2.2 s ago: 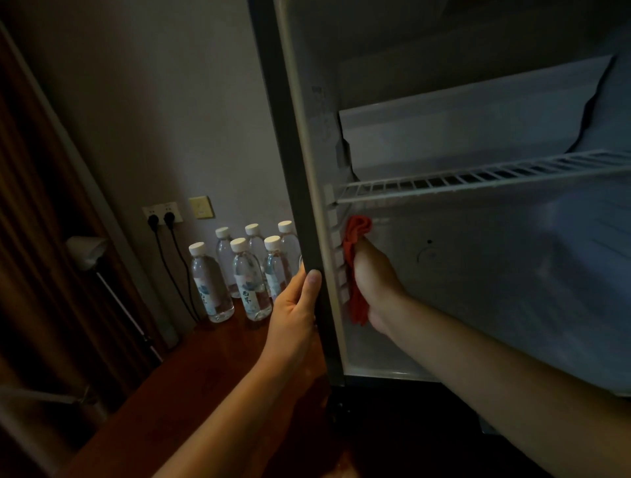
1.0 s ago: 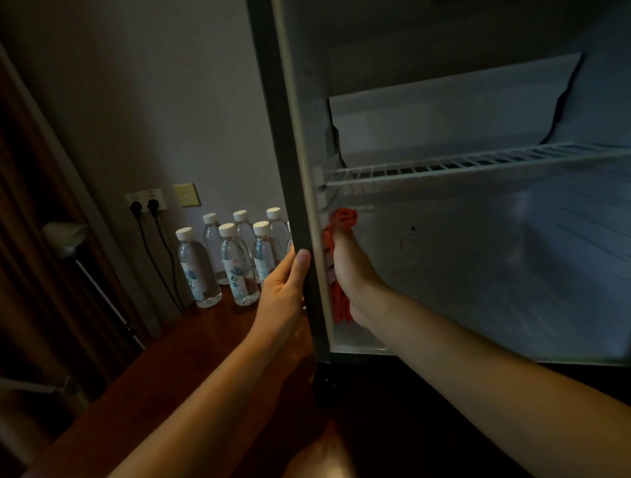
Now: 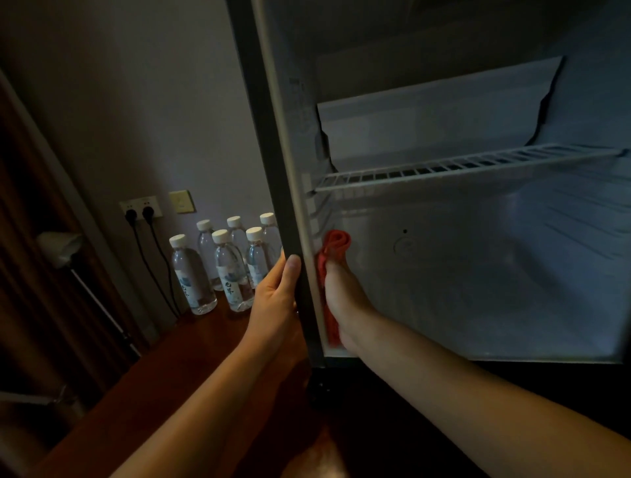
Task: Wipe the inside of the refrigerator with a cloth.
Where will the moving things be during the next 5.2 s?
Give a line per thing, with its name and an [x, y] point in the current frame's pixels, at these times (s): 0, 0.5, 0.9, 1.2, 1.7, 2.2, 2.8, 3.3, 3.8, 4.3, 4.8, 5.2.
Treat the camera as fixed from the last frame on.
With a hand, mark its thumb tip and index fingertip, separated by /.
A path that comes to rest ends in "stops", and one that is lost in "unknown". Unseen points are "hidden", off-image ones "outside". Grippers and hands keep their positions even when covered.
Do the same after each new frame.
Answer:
red cloth: [327, 278] [328, 281] [333, 279] [340, 259] [343, 254] [334, 283] [333, 284] [342, 257] [341, 262] [337, 295] [360, 318] [367, 314]
left hand: [298, 260]/[314, 256] [298, 261]/[316, 258] [298, 261]/[315, 257] [296, 263]/[312, 257] [294, 263]/[308, 254] [297, 260]/[314, 258] [297, 261]/[311, 255] [296, 265]/[310, 256] [297, 264]/[313, 257] [301, 281]/[308, 261] [322, 392]/[313, 355] [329, 408]/[325, 362]
right hand: [322, 243]/[297, 261] [321, 252]/[299, 267] [332, 248]/[305, 270] [345, 220]/[319, 243] [344, 217]/[321, 238] [327, 254]/[304, 274] [325, 242]/[299, 268] [342, 213]/[320, 229] [338, 217]/[319, 235] [329, 271]/[323, 279] [347, 332]/[347, 322] [336, 330]/[339, 315]

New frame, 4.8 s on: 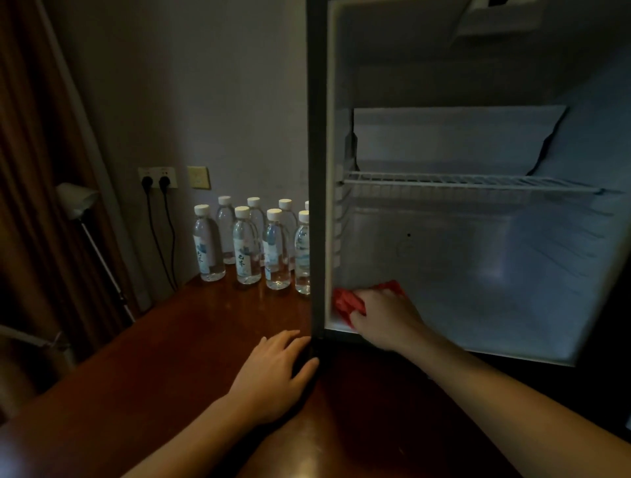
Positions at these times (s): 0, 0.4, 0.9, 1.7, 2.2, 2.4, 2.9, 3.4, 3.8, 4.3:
red cloth: [361, 300] [367, 299] [363, 285] [357, 283] [353, 291] [353, 277] [354, 268] [360, 289] [365, 270] [373, 282]
left hand: [319, 356]/[313, 327] [323, 370]/[323, 334] [323, 366]/[324, 332] [322, 364]/[322, 331] [322, 364]/[322, 330] [323, 362]/[322, 328] [324, 362]/[324, 329] [347, 363]/[351, 332] [354, 370]/[367, 329] [353, 369]/[368, 337]
right hand: [348, 309]/[348, 302] [338, 307]/[341, 297] [343, 282]/[345, 273] [350, 284]/[351, 279] [357, 301]/[344, 283] [352, 281]/[348, 276] [350, 269]/[354, 265] [367, 294]/[362, 285] [365, 273]/[360, 265] [377, 288]/[371, 277]

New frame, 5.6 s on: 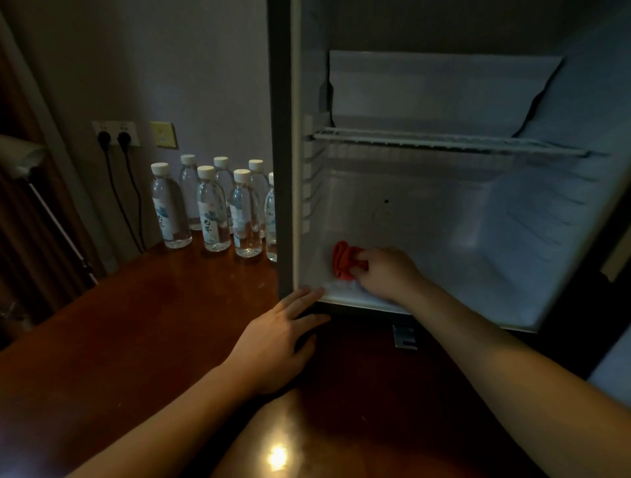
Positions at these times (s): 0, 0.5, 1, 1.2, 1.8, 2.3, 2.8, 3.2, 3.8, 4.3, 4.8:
red cloth: [348, 260] [349, 244] [348, 262] [346, 277] [348, 257] [365, 280] [366, 257] [367, 263] [368, 262] [366, 251] [366, 258]
left hand: [319, 337]/[336, 311] [319, 334]/[336, 305] [316, 334]/[332, 309] [316, 337]/[332, 311] [314, 337]/[331, 311] [331, 329]/[340, 285] stops
right hand: [352, 268]/[349, 263] [350, 249]/[350, 240] [350, 270]/[346, 260] [347, 284]/[344, 277] [351, 266]/[350, 257] [363, 289]/[360, 283] [366, 264]/[365, 264] [367, 270]/[364, 263] [369, 270]/[366, 265] [368, 260]/[367, 260] [366, 263]/[366, 265]

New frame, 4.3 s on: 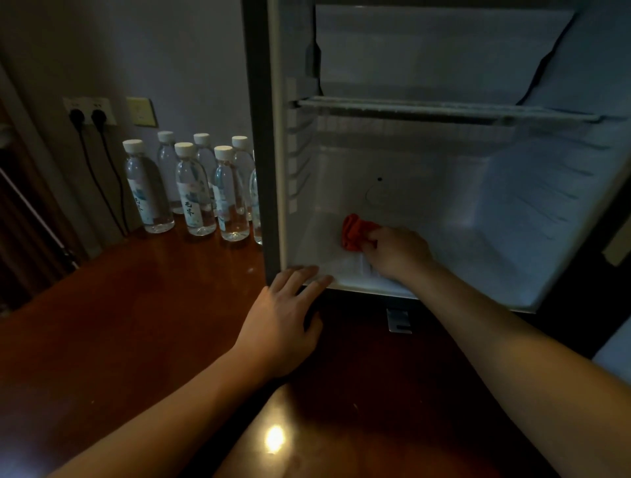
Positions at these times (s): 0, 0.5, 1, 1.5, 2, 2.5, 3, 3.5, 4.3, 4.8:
red cloth: [358, 233] [358, 239] [358, 219] [365, 238] [371, 219] [371, 232] [371, 223] [372, 230] [371, 225] [372, 246]
left hand: [322, 314]/[332, 271] [321, 314]/[331, 270] [321, 309]/[333, 268] [340, 315]/[345, 285] [344, 302]/[355, 264] [340, 302]/[350, 265] [344, 295]/[348, 269] stops
right hand: [360, 241]/[359, 242] [358, 244]/[358, 246] [357, 225]/[357, 212] [368, 245]/[364, 244] [380, 231]/[383, 225] [376, 236]/[373, 232] [381, 234]/[383, 228] [377, 237]/[376, 235] [381, 236]/[383, 232] [376, 260]/[369, 252]

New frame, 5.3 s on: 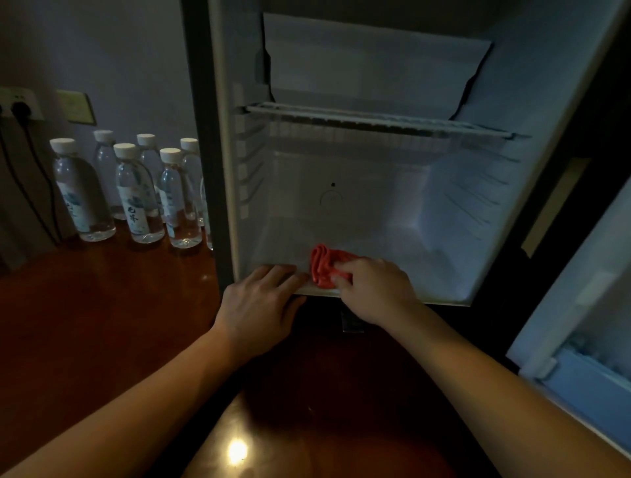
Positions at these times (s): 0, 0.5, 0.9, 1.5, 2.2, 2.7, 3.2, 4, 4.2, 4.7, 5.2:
red cloth: [330, 266] [331, 254] [341, 269] [342, 267] [338, 248] [338, 246] [337, 239] [338, 229] [346, 240] [348, 229] [350, 241]
right hand: [332, 274]/[328, 264] [331, 261]/[329, 251] [343, 275]/[340, 261] [346, 275]/[341, 262] [340, 259]/[337, 247] [345, 260]/[339, 245] [345, 247]/[337, 243] [346, 236]/[343, 229] [355, 248]/[346, 240] [353, 236]/[355, 232] [346, 244]/[349, 252]

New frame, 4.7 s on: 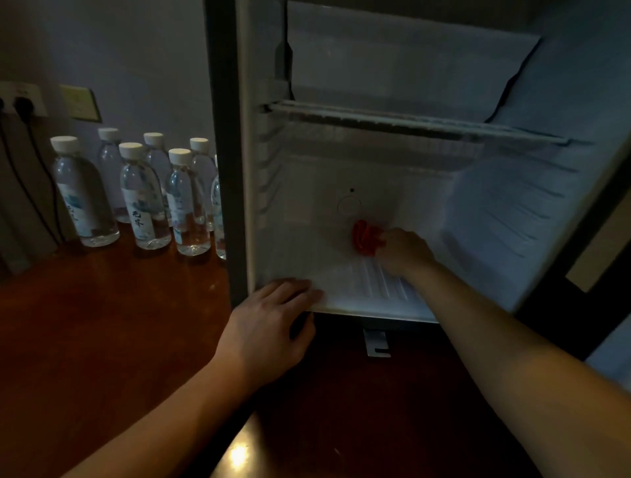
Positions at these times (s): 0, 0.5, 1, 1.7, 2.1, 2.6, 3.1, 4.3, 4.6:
red cloth: [368, 239] [371, 253] [368, 244] [377, 270] [372, 257] [382, 285] [379, 273] [404, 290] [405, 281]
left hand: [311, 319]/[317, 293] [310, 319]/[317, 292] [310, 313]/[317, 295] [310, 316]/[317, 294] [308, 316]/[317, 294] [309, 317]/[317, 295] [308, 317]/[314, 295] [333, 315]/[330, 296] [333, 313]/[331, 295]
right hand: [373, 246]/[375, 241] [368, 256]/[370, 264] [369, 242]/[370, 235] [378, 275]/[377, 261] [372, 260]/[372, 254] [384, 291]/[380, 275] [382, 279]/[379, 265] [413, 312]/[409, 301] [418, 294]/[402, 277]

